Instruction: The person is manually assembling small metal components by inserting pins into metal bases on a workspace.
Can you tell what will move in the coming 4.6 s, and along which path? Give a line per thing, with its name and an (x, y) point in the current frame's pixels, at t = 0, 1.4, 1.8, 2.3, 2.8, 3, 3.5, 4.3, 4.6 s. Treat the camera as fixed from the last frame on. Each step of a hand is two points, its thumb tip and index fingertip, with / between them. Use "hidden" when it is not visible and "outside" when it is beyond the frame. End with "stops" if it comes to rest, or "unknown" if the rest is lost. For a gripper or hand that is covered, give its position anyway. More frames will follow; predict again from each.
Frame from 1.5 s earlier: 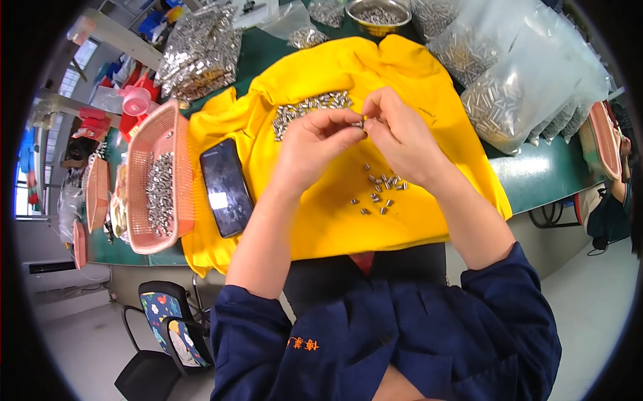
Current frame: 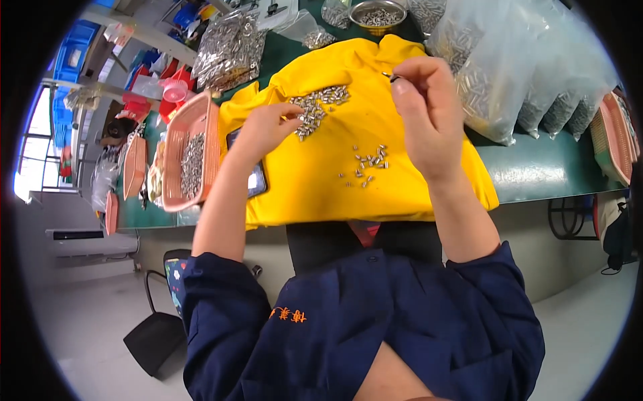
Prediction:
thin metal pin: (389, 76) (380, 79) (359, 87) (332, 128) (328, 131) (329, 133) (337, 125) (327, 130) (328, 131)
handful of small metal parts: hidden (394, 91) (376, 98) (353, 123) (346, 127) (345, 130) (354, 125) (346, 127) (344, 131)
left hand: (295, 113)/(294, 102) (330, 136)/(330, 131) (327, 129)/(329, 121) (319, 133)/(323, 125) unknown
right hand: (399, 85)/(396, 76) (384, 81)/(384, 77) (365, 91)/(364, 86) (339, 127)/(338, 124) (335, 130)/(335, 128) (334, 132)/(336, 130) (341, 130)/(345, 126) (334, 129)/(333, 127) (336, 132)/(335, 128)

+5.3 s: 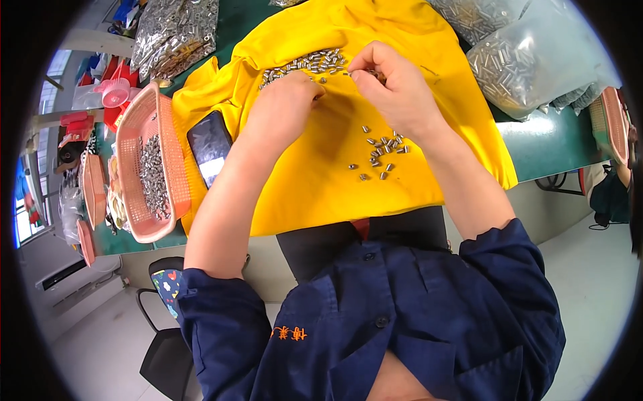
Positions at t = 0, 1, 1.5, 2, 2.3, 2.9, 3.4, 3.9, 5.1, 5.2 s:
thin metal pin: (349, 74) (341, 95) (340, 93) (339, 92) (342, 92) (342, 90) (355, 67) (344, 89) (341, 100) (338, 103)
handful of small metal parts: (378, 74) (367, 90) (358, 101) (367, 91) (368, 90) (379, 79) (388, 70) (373, 86) (361, 99) (361, 100)
left hand: (314, 99)/(314, 92) (323, 98)/(325, 88) (333, 103)/(334, 95) (324, 92)/(327, 82) (321, 93)/(327, 86) (322, 99)/(325, 93) (306, 102)/(306, 93) (323, 97)/(328, 89) (336, 104)/(337, 98) (334, 107)/(335, 100)
right hand: (356, 76)/(356, 72) (348, 94)/(347, 92) (349, 101)/(352, 99) (350, 95)/(351, 90) (348, 93)/(347, 90) (349, 90)/(348, 89) (364, 68)/(362, 67) (355, 89)/(353, 88) (351, 102)/(355, 98) (351, 102)/(353, 98)

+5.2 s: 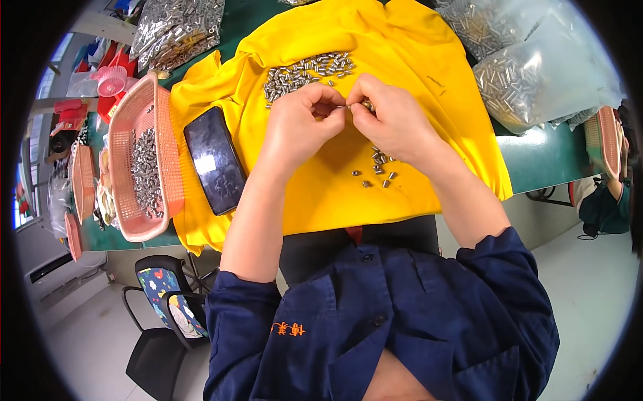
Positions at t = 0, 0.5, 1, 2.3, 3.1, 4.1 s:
thin metal pin: (345, 106) (348, 103) (351, 99) (369, 74) (354, 98) (354, 92)
handful of small metal parts: (368, 105) (373, 101) (379, 97) (397, 80) (379, 98) (380, 91)
left hand: (339, 110)/(340, 103) (334, 102)/(336, 93) (330, 102)/(333, 92) (325, 84)/(329, 77) (342, 104)/(344, 92) (333, 95)/(337, 84)

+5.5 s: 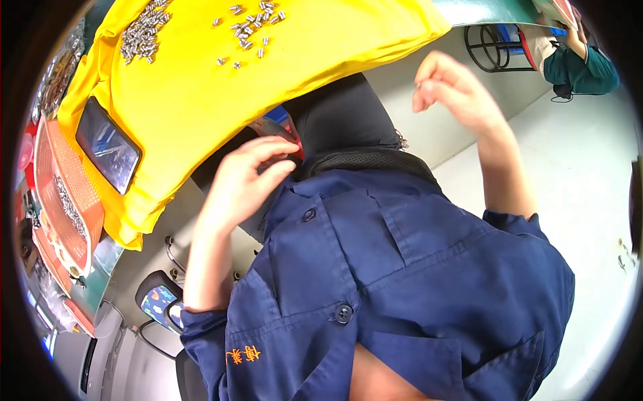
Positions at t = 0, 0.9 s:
left hand: (291, 167)/(292, 150) (316, 184)/(317, 175)
right hand: (424, 85)/(420, 85) (420, 163)/(419, 165)

